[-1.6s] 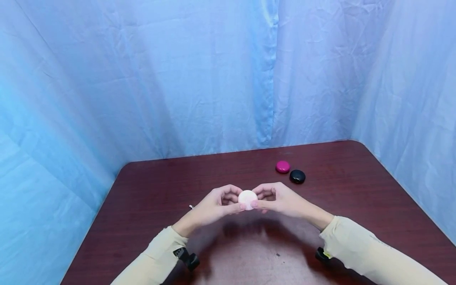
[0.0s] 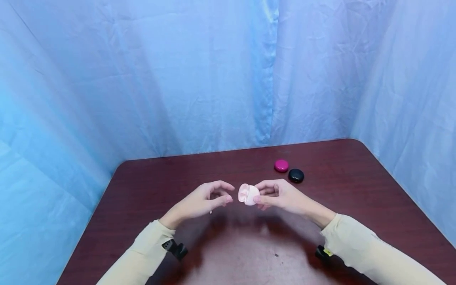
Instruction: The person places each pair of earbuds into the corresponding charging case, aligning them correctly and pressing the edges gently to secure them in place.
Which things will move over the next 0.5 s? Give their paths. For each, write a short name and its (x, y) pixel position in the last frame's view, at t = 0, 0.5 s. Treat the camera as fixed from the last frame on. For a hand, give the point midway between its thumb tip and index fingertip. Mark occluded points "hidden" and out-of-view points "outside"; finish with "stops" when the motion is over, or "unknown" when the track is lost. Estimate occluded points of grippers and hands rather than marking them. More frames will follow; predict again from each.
left hand: (236, 195) (220, 197)

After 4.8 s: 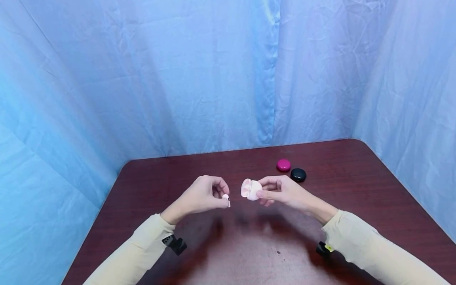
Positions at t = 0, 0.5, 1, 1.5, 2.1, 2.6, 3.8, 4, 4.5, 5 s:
pale pink earbud: (227, 199) (238, 197) (241, 194) (241, 191) (242, 192) (243, 192) (244, 193) stops
left hand: (230, 199) (240, 196) (244, 193) (246, 192) (247, 194) stops

